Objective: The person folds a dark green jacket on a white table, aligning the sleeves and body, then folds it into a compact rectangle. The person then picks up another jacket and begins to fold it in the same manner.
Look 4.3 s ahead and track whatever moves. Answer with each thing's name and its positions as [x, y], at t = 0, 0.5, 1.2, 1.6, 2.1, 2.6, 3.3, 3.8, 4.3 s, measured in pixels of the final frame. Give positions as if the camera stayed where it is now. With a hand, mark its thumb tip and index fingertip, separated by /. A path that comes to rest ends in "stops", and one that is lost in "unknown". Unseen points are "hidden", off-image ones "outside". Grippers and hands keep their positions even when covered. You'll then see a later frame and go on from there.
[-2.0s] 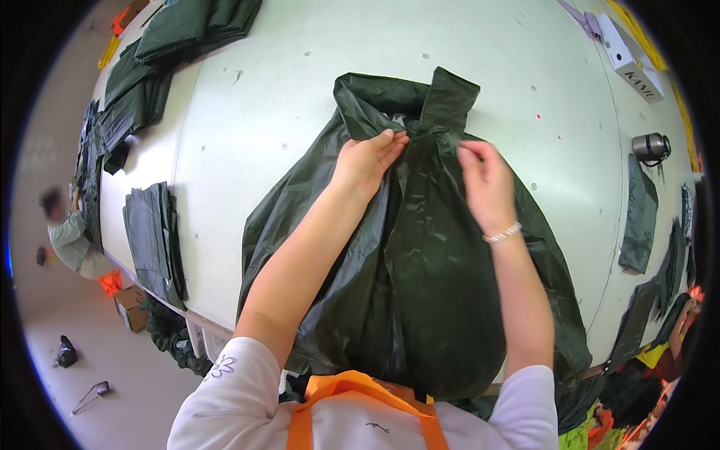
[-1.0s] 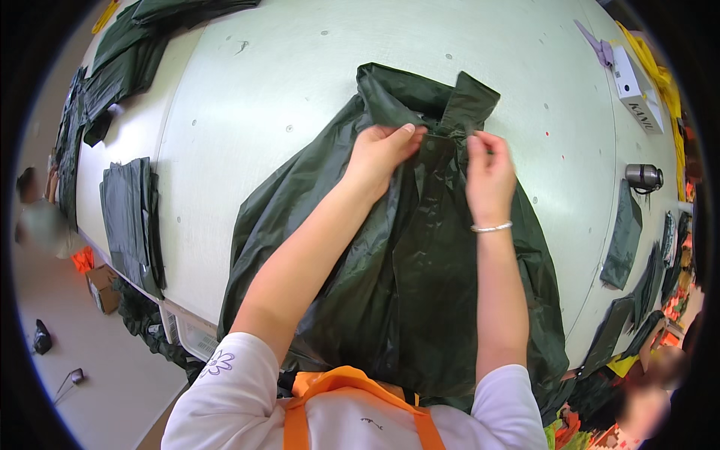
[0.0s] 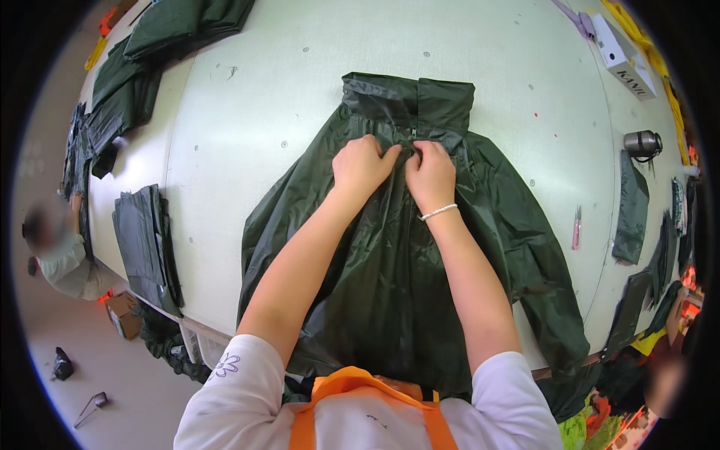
dark green rain jacket: [396, 247] [396, 245] [389, 262] [393, 268] [390, 276] [377, 280] [386, 271] [379, 283] [372, 306]
left hand: [393, 151]/[376, 158] [399, 135]/[395, 144] [398, 202]/[385, 192] [397, 265]/[387, 279] [358, 315]/[335, 292] [285, 247]/[257, 220] [402, 284]/[396, 295] [379, 322]/[376, 315] [365, 369]/[369, 370]
right hand: [417, 155]/[417, 145] [410, 147]/[413, 145] [404, 227]/[408, 219] [398, 281]/[402, 273] [407, 288]/[413, 282] [476, 264]/[502, 243] [408, 302]/[409, 295] [399, 272]/[410, 268] [405, 383]/[413, 378]

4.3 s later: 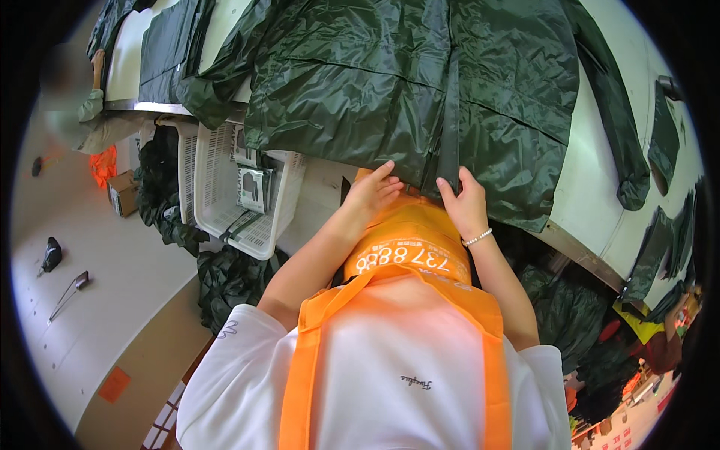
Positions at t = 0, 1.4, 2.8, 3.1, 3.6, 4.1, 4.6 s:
dark green rain jacket: [416, 67] [465, 33] [512, 84] outside [512, 352] [410, 79] [409, 55]
left hand: [389, 162]/[390, 174] [382, 178]/[383, 185] [530, 107]/[554, 91] outside [334, 407]/[377, 417] [239, 182]/[223, 159] [291, 54]/[248, 58]
right hand: [440, 181]/[449, 178] [606, 89]/[610, 83] [581, 112]/[569, 99] [522, 162]/[520, 157] [582, 375]/[586, 368] unknown

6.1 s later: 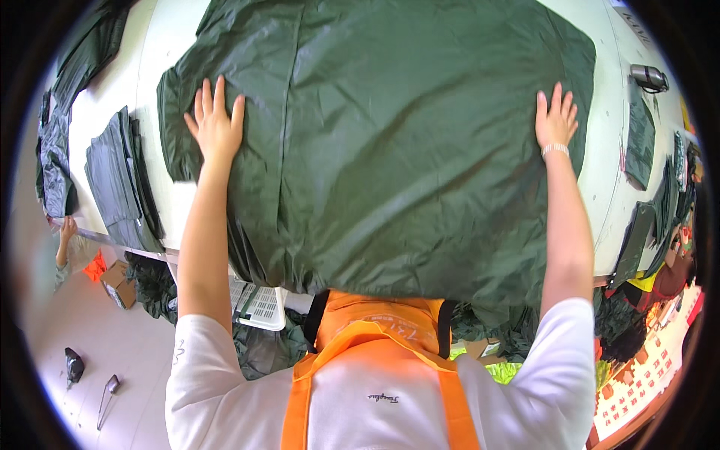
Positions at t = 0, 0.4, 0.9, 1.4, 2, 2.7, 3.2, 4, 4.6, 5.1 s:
dark green rain jacket: [388, 141] [430, 142] [444, 134] [372, 161] [394, 118] [375, 137] [372, 150] [408, 159] [412, 136] [396, 122]
left hand: [241, 99]/[220, 78] [252, 195]/[230, 174] [253, 259]/[244, 256] [234, 275]/[246, 264] [134, 181]/[155, 158] [212, 213]/[200, 213] [227, 209]/[212, 207] [283, 216]/[283, 188] [305, 200]/[293, 156] [254, 40]/[208, 25]
right hand: [540, 94]/[560, 83] [496, 231]/[518, 206] [490, 299]/[508, 276] [514, 297]/[511, 280] [610, 155]/[601, 152] [567, 206]/[567, 214] [329, 262]/[340, 232] [573, 232]/[574, 227] [540, 203]/[552, 177] [537, 65]/[530, 30]

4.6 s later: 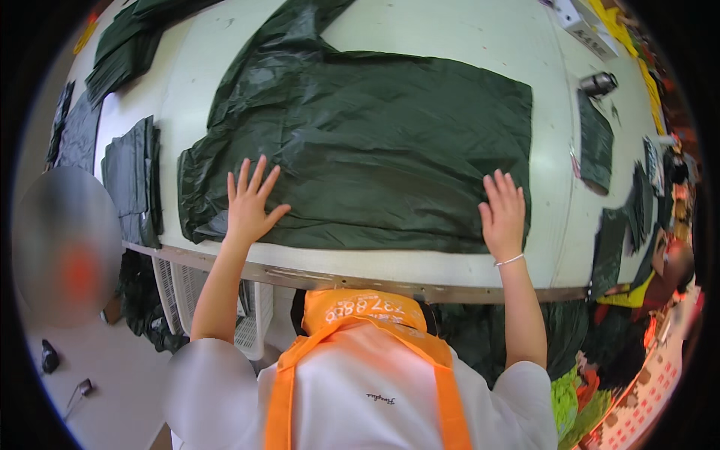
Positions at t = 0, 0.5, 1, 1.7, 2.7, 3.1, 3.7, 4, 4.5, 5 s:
dark green rain jacket: [366, 152] [359, 148] [352, 145] [344, 222] [258, 240] [298, 281] [385, 219] [410, 219] [420, 215] [386, 214]
left hand: [285, 205]/[278, 168] [258, 81]/[227, 64] [209, 88]/[203, 92] [280, 259]/[267, 246] [246, 227]/[233, 212] [225, 191]/[227, 178] [340, 242]/[323, 190] [334, 236]/[319, 183] [328, 228]/[310, 177] [293, 186]/[274, 153]
right hand: [484, 204]/[489, 177] [478, 93]/[469, 64] [525, 118]/[512, 95] [483, 212]/[498, 222] unknown

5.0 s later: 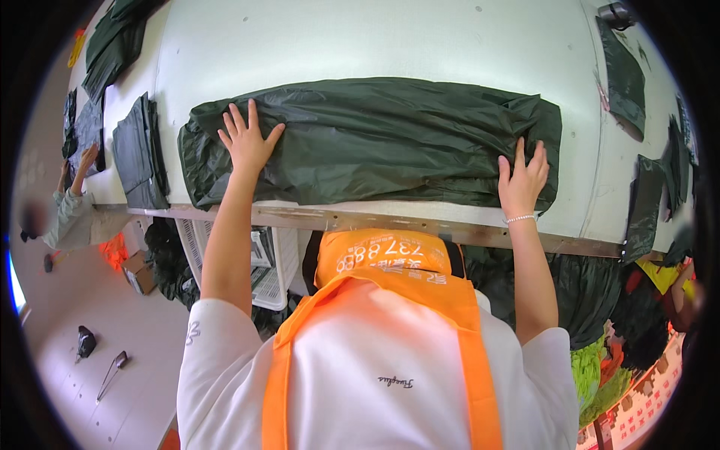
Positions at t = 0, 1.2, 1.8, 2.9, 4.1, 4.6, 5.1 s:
dark green rain jacket: [371, 141] [308, 123] [317, 132] [322, 121] [255, 121] stops
folded dark green rain pants: hidden hidden outside outside outside outside [183, 27]
left hand: [277, 125]/[252, 97] [313, 88]/[348, 97] [327, 81]/[351, 94] [331, 95]/[335, 112] [174, 86]/[159, 83] [177, 91]/[171, 87] [156, 86]/[192, 90]
right hand: [508, 156]/[522, 138] [314, 134]/[358, 93] [410, 47]/[422, 65] [399, 87]/[404, 56] [169, 29]/[176, 24] outside outside

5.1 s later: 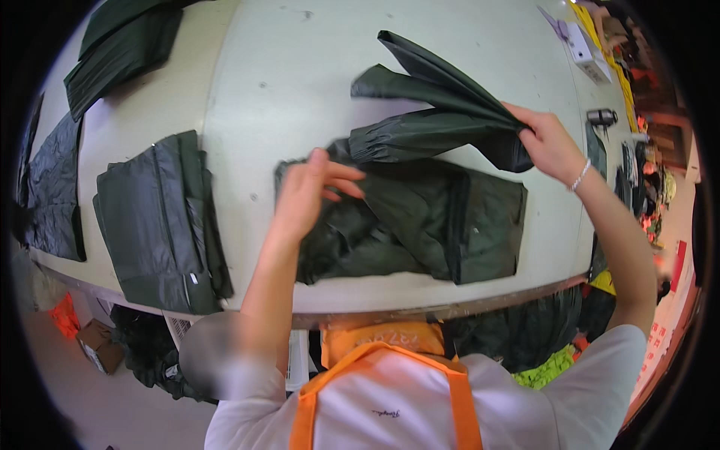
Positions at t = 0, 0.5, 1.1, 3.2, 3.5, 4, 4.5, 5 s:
dark green rain jacket: [399, 223] [399, 223] [415, 220] [468, 249] [469, 249] [463, 256] [441, 213] [373, 173]
folded dark green rain pants: [450, 107] [501, 237] [500, 233] hidden hidden hidden hidden hidden
left hand: [319, 148]/[356, 176] [399, 242]/[394, 231] [390, 253]/[385, 238] [462, 295]/[444, 258] [457, 289]/[433, 262] [455, 312]/[424, 290] [431, 265]/[404, 255] [436, 249]/[421, 222]
right hand: [527, 134]/[496, 105] [507, 268]/[511, 252] [467, 251]/[468, 224] [499, 253]/[502, 249] [497, 251]/[516, 229] [488, 276]/[510, 248] [460, 253]/[483, 219] [384, 223]/[381, 168]

